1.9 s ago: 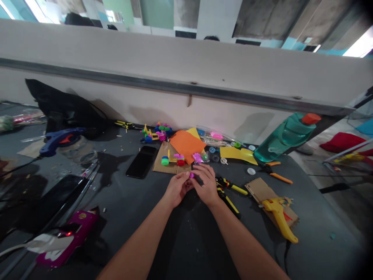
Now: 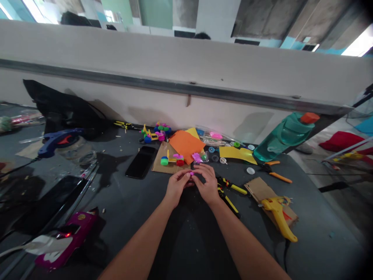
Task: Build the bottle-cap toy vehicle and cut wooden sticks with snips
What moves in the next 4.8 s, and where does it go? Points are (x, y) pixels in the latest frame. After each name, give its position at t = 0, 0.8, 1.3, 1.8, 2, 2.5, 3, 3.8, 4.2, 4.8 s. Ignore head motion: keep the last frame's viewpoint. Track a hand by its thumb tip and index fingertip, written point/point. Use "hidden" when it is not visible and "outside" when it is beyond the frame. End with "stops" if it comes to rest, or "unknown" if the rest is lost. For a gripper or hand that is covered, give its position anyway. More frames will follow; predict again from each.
left hand: (190, 174)/(191, 172) (190, 173)/(193, 177) (190, 174)/(193, 176) (191, 174)/(192, 176) (190, 173)/(192, 176) (191, 174)/(191, 178) (182, 173)/(184, 175) (185, 178)/(187, 179) (181, 180)/(184, 169) (186, 179)/(188, 182)

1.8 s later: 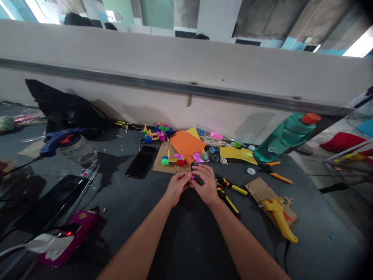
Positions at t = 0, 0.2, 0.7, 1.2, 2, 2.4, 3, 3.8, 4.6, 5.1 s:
small pink plastic cap: (193, 177) (192, 177) (191, 178) (197, 173) (199, 171) (197, 171) (196, 170) (188, 175) stops
left hand: (191, 174)/(193, 176) (190, 173)/(193, 176) (191, 174)/(192, 178) (183, 172)/(185, 175) (185, 178)/(188, 179) (181, 180)/(185, 169) (187, 178)/(189, 181) (187, 172)/(187, 177) (188, 172)/(189, 176) (188, 174)/(190, 176)
right hand: (192, 179)/(191, 173) (192, 180)/(189, 173) (191, 180)/(190, 174) (198, 175)/(197, 170) (199, 172)/(199, 168) (198, 172)/(197, 168) (196, 171)/(196, 166) (190, 176)/(189, 173) stops

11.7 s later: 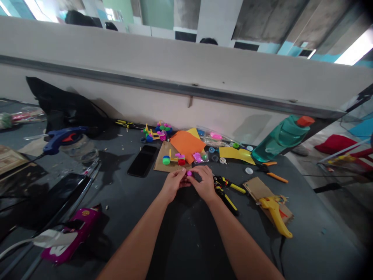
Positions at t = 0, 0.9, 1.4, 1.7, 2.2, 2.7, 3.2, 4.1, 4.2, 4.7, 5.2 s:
thin pale stick: hidden hidden hidden (218, 160) (196, 169) (197, 167) (197, 167) (195, 169) stops
right hand: (189, 176)/(189, 172) (213, 164)/(213, 158) (226, 163)/(226, 161) (219, 161)/(216, 159) (200, 166)/(197, 166) (202, 165)/(200, 166) (198, 167)/(200, 166) (199, 167)/(196, 168) (198, 168)/(196, 170) (196, 170)/(194, 171) (195, 170)/(193, 171)

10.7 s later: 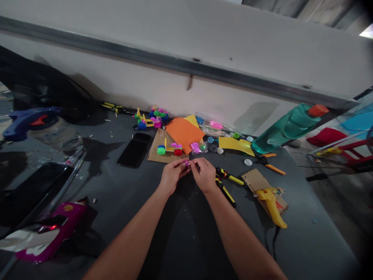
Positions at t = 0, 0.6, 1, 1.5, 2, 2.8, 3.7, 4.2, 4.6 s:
right hand: (192, 163)/(191, 164) (193, 162)/(192, 164) (193, 162)/(192, 164) (193, 162)/(192, 164) (193, 162)/(192, 165) (214, 156)/(219, 146) (190, 165)/(189, 161) stops

